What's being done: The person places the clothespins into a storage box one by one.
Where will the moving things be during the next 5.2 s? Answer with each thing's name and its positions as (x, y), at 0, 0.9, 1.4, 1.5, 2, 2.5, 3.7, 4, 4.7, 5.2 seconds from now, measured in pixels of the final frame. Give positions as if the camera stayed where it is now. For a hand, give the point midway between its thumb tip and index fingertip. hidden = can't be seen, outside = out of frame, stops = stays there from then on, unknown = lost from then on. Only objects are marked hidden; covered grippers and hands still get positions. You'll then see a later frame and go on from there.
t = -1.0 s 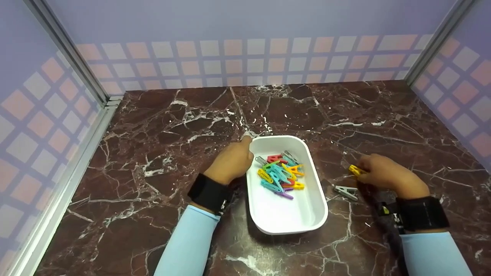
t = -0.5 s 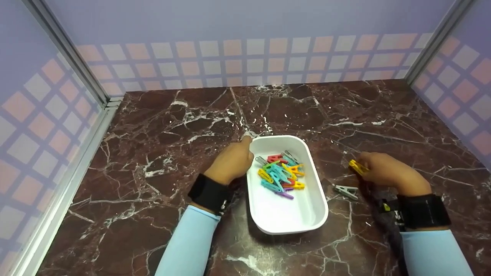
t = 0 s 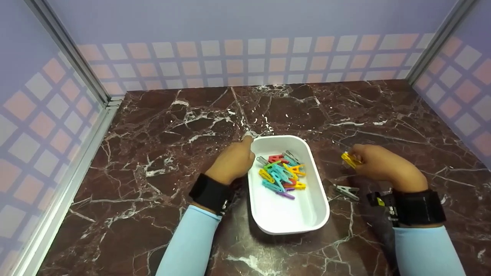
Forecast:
yellow clothespin: (350, 159) (302, 158) (288, 163) (287, 163) (284, 158) (283, 159) (289, 168) stops
right hand: (350, 162) (303, 157) (287, 164) (285, 164) (286, 158) (284, 157) (289, 150) (305, 150) (336, 182) (337, 183)

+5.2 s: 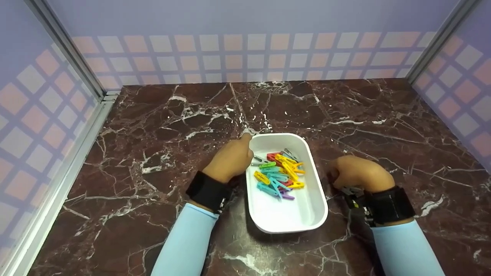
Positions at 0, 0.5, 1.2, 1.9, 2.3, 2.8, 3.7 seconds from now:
gray clothespin: (348, 190) (341, 181) (333, 168) (319, 154) (291, 159) (286, 162) (301, 204)
right hand: (336, 182) (321, 165) (331, 170) (313, 155) (287, 159) (281, 164) (298, 143)

